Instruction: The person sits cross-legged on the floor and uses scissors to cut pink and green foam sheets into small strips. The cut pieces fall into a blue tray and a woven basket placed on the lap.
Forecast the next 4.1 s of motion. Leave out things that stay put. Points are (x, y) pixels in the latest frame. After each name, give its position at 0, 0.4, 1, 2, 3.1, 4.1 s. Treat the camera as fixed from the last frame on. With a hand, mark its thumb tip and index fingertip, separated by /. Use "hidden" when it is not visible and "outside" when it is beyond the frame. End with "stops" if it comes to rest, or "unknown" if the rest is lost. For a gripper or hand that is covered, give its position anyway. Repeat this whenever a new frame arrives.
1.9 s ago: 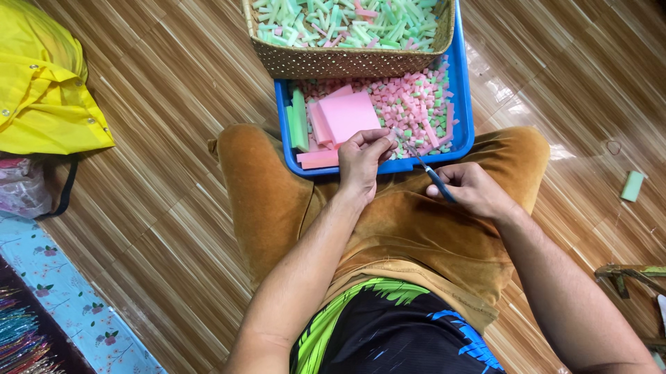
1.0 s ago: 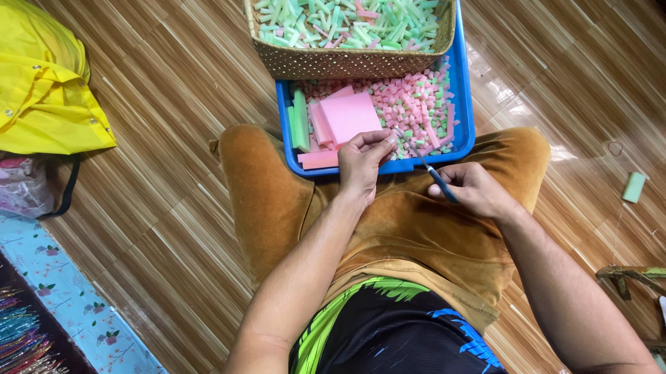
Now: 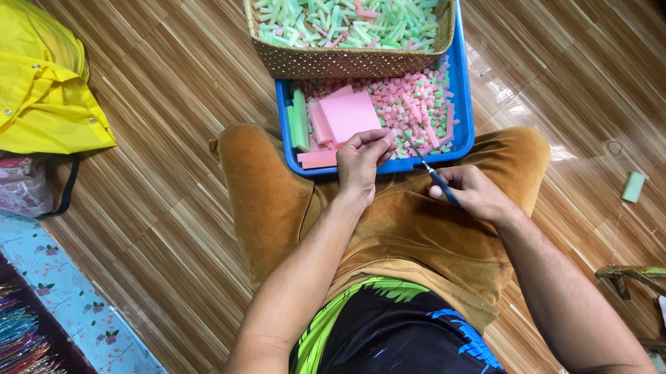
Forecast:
blue-handled scissors: (432, 173) (427, 175) (427, 178) (424, 176) (482, 154) (470, 157)
pink foam strip: (431, 133) (431, 133) (431, 133) (431, 133) hidden (422, 101)
left hand: (388, 138)/(384, 135) (390, 142)/(388, 137) (389, 143)/(388, 138) (388, 141)/(382, 136) (431, 130)/(440, 124) (421, 106)/(420, 98)
right hand: (430, 191)/(446, 199) (427, 195)/(443, 201) (425, 195)/(442, 203) (422, 196)/(438, 200) (476, 171)/(469, 173) (466, 175)/(464, 179)

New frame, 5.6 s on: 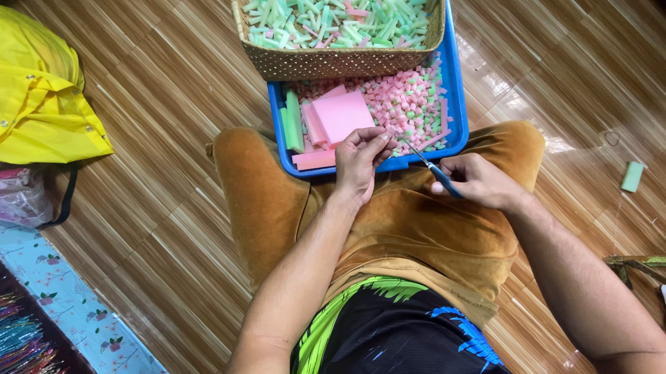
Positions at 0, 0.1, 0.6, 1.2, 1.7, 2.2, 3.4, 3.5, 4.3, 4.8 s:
blue-handled scissors: (433, 169) (430, 168) (433, 166) (428, 168) (427, 170) (432, 167) (426, 171) (426, 171) (422, 172) (451, 163)
left hand: (383, 136)/(382, 131) (385, 136)/(384, 131) (382, 137)/(382, 132) (386, 138)/(383, 133) (385, 139)/(384, 133) (382, 137)/(379, 133) (384, 142)/(383, 136) (383, 141)/(383, 136) (383, 143)/(374, 131) (404, 132)/(401, 121)
right hand: (433, 188)/(447, 192) (431, 189)/(446, 193) (430, 183)/(449, 191) (427, 188)/(447, 194) (426, 190)/(442, 194) (429, 184)/(446, 191) (426, 190)/(444, 195) (426, 190)/(446, 195) (424, 191)/(445, 196) (448, 180)/(456, 183)

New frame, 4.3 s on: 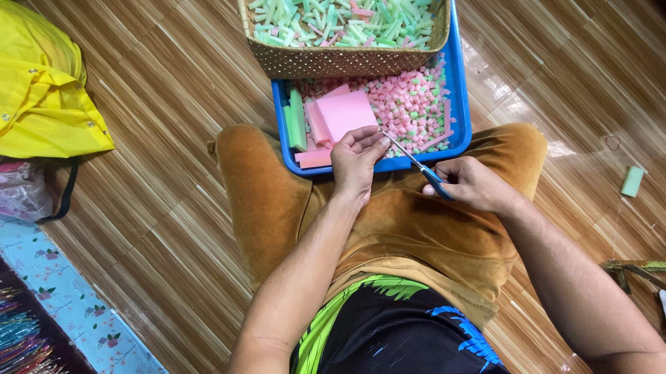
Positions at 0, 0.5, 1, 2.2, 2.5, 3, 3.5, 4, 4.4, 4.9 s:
blue-handled scissors: (425, 170) (454, 162) (474, 161) (458, 163) (448, 162) (432, 167) (429, 165) (429, 167) stops
pink foam strip: (447, 114) (447, 114) hidden (408, 106) (395, 115) (397, 121) (394, 124) (390, 123) (392, 126) (390, 128)
left hand: (385, 141)/(376, 129) (407, 130)/(404, 119) (446, 115)/(448, 111) (402, 110)/(404, 100) (390, 123)/(389, 111) (388, 126)/(389, 120) (387, 127)/(386, 124) (385, 130)/(383, 123) stops
right hand: (425, 190)/(447, 195) (450, 180)/(458, 183) (464, 180)/(463, 169) (454, 183)/(465, 191) (443, 180)/(457, 190) (430, 186)/(439, 193) (427, 185)/(440, 192) (426, 186)/(437, 193) stops

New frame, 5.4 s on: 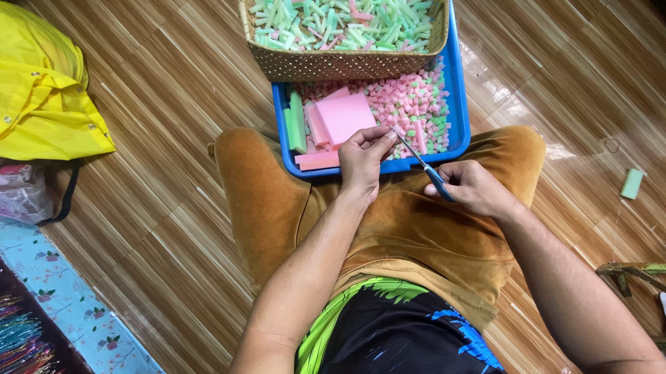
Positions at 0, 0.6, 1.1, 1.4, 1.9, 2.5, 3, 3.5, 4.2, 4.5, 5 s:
blue-handled scissors: (429, 170) (432, 171) (431, 171) (432, 172) (431, 171) (430, 174) (434, 171) (427, 173) (459, 159) stops
pink foam strip: (420, 136) (420, 136) (420, 136) (420, 136) (420, 136) (420, 136) (420, 136) (420, 136) (422, 141) (419, 133) (415, 120)
left hand: (391, 136)/(388, 130) (389, 136)/(387, 129) (391, 139)/(389, 132) (387, 139)/(384, 133) (391, 141)/(387, 137) (390, 142)/(389, 136) (387, 142)/(380, 137) (389, 142)/(382, 136) (419, 138)/(422, 124) (428, 142)/(424, 132) (425, 125)/(423, 120)
right hand: (427, 189)/(444, 197) (430, 191)/(443, 196) (431, 190)/(446, 197) (432, 191)/(443, 197) (430, 190)/(444, 198) (428, 192)/(440, 199) (429, 187)/(444, 196) (426, 192)/(444, 199) (454, 177)/(461, 183) stops

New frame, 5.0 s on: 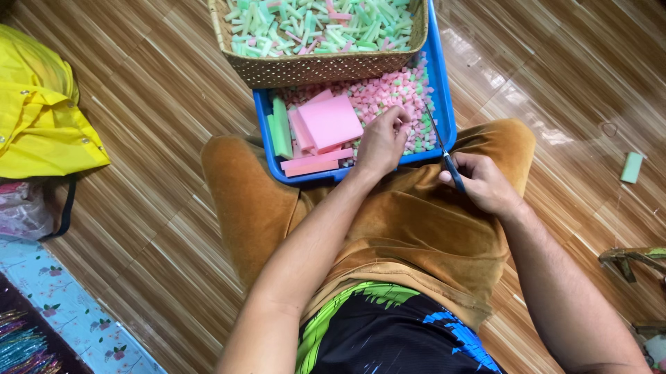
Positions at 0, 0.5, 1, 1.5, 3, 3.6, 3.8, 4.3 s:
blue-handled scissors: (446, 158) (436, 166) (422, 174) (419, 177) (413, 179) stops
pink foam strip: (400, 122) (381, 131) (377, 141) (375, 144) (375, 147) (372, 148) stops
left hand: (408, 127)/(406, 122) (380, 137)/(379, 128) (374, 146)/(374, 138) (374, 146)/(371, 141) (373, 151)/(371, 143) (370, 151)/(367, 145) stops
right hand: (440, 176)/(448, 182) (433, 187)/(447, 190) (423, 195)/(433, 198) (420, 198)/(434, 201) (412, 199)/(428, 204) stops

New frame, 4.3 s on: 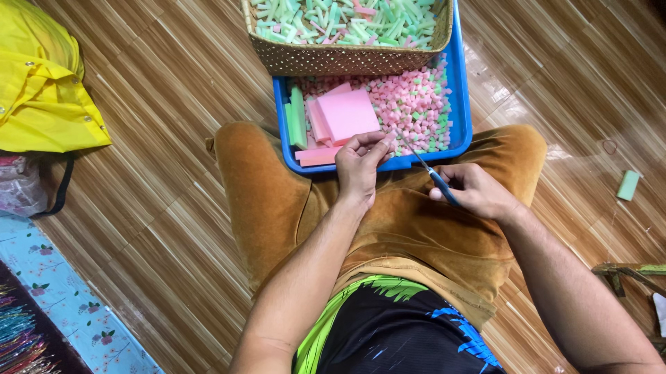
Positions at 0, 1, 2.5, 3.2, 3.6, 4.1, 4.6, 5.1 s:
blue-handled scissors: (432, 173) (429, 174) (446, 159) (438, 163) (429, 161) (423, 166) (432, 166) (447, 162)
green foam sheet: (298, 116) (298, 116) (298, 116) (307, 105) (311, 108) (347, 120) (370, 126) (388, 138)
left hand: (387, 141)/(384, 136) (388, 143)/(388, 138) (364, 134)/(362, 127) (312, 129)/(315, 115) (313, 126)/(313, 106) (342, 128)/(342, 107) (373, 132)/(371, 109) (390, 144)/(396, 122)
right hand: (431, 193)/(440, 197) (428, 194)/(442, 199) (442, 176)/(442, 178) (433, 176)/(438, 183) (425, 174)/(428, 182) (418, 179)/(431, 188) (429, 184)/(436, 184) (449, 180)/(450, 180)

